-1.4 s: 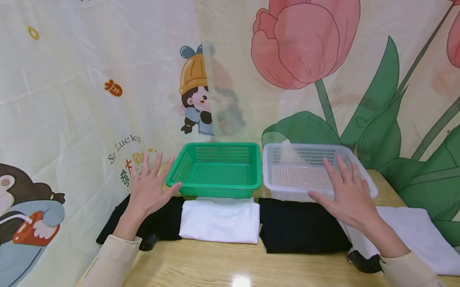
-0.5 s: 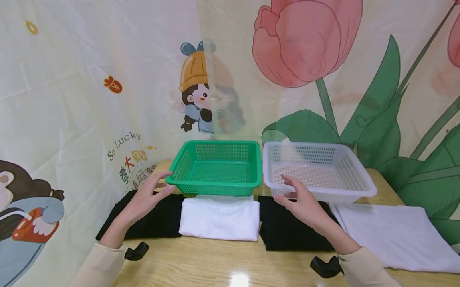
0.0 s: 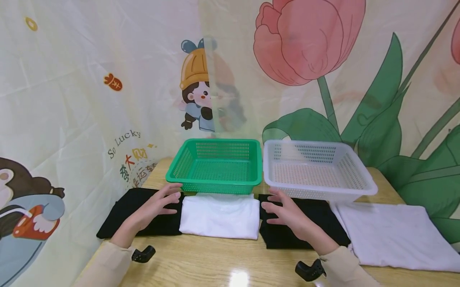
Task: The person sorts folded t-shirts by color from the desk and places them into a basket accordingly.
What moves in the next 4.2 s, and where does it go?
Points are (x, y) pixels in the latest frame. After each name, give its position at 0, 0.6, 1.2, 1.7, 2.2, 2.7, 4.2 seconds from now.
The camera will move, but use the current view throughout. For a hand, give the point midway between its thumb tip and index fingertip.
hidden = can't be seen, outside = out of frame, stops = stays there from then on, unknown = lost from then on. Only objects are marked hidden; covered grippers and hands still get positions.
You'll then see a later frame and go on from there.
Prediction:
small folded white t-shirt: (220, 216) (220, 216) (221, 216) (219, 216) (217, 217) (208, 209) (214, 161)
left hand: (178, 189) (184, 195) (191, 200) (194, 203) (198, 206) (184, 197) (195, 154)
right hand: (264, 197) (256, 203) (253, 204) (244, 208) (236, 210) (232, 199) (234, 158)

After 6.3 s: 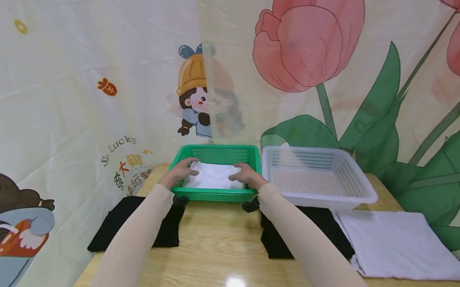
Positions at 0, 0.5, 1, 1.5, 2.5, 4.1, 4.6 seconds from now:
large folded white t-shirt: (395, 242) (395, 242) (395, 242) (395, 242) (395, 242) (403, 249) (400, 249)
left hand: (196, 167) (200, 157) (229, 174) (271, 195) (363, 230) (363, 237) (363, 236)
right hand: (230, 171) (255, 154) (332, 174) (369, 204) (422, 222) (419, 237) (413, 242)

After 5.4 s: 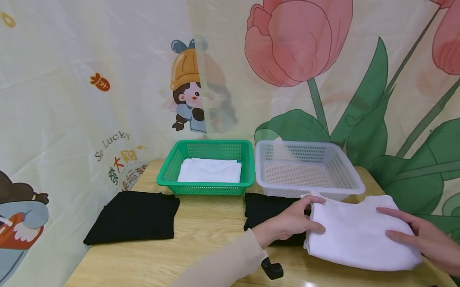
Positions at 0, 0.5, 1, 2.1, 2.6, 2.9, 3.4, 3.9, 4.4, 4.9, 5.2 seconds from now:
large folded white t-shirt: (358, 233) (313, 217) (267, 197) (209, 162) (208, 162) (208, 163) (210, 165) stops
left hand: (325, 216) (280, 201) (237, 181) (181, 149) (183, 152) (185, 153) (187, 158) (187, 157) (196, 158) (231, 198) (244, 205)
right hand: (379, 217) (343, 210) (296, 193) (233, 155) (231, 157) (229, 158) (227, 161) (226, 161) (261, 159) (312, 193) (322, 207)

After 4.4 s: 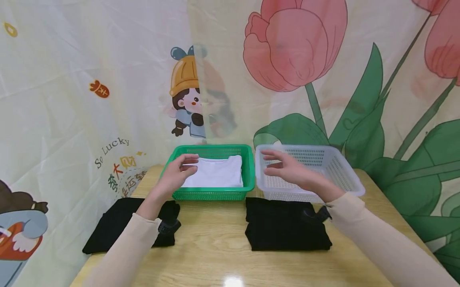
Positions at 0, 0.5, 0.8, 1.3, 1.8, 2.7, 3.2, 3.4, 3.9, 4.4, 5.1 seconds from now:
folded black t-shirt: (286, 225) (286, 225) (286, 225) (286, 225) (292, 225) (295, 226) (309, 220) (315, 220) (321, 196) (316, 169) (306, 168)
left hand: (196, 163) (232, 202) (245, 210) (248, 211) (257, 212) (264, 212) (273, 207) (277, 206) (286, 180) (285, 157) (281, 158)
right hand: (261, 162) (313, 196) (322, 210) (324, 213) (311, 212) (312, 217) (329, 210) (336, 208) (343, 183) (335, 159) (325, 160)

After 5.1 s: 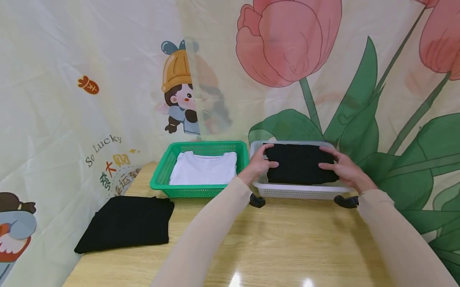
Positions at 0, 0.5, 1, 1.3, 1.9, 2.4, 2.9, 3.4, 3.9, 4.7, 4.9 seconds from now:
folded black t-shirt: (300, 164) (299, 166) (298, 169) (298, 172) stops
folded black t-shirt: (129, 222) (129, 222) (129, 222) (129, 222) (129, 222) (129, 222) (129, 222) (129, 222) (129, 222) (133, 223) (139, 223)
left hand: (275, 155) (275, 156) (274, 159) (274, 163) (268, 154) (219, 162) (163, 181) (127, 194) (106, 203) (108, 208) (114, 209)
right hand: (319, 156) (317, 158) (314, 160) (313, 165) (320, 154) (314, 162) (283, 193) (241, 208) (204, 217) (179, 216) (179, 215)

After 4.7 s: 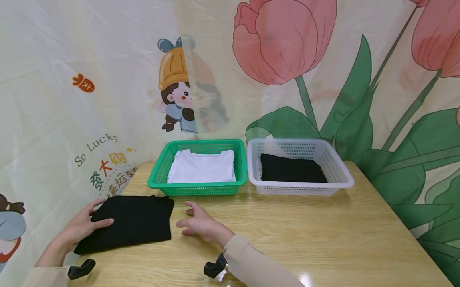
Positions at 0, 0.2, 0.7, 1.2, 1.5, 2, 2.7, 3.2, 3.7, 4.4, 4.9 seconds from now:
folded black t-shirt: (131, 222) (137, 222) (144, 222) (159, 226) (170, 228) (199, 228) (250, 221) (288, 215) (302, 175) (298, 160) (295, 160)
left hand: (104, 208) (111, 209) (120, 212) (134, 215) (145, 215) (175, 217) (224, 211) (260, 203) (274, 166) (277, 150) (275, 151)
right hand: (178, 214) (177, 213) (175, 211) (179, 212) (190, 214) (218, 215) (270, 207) (309, 202) (324, 166) (315, 149) (312, 149)

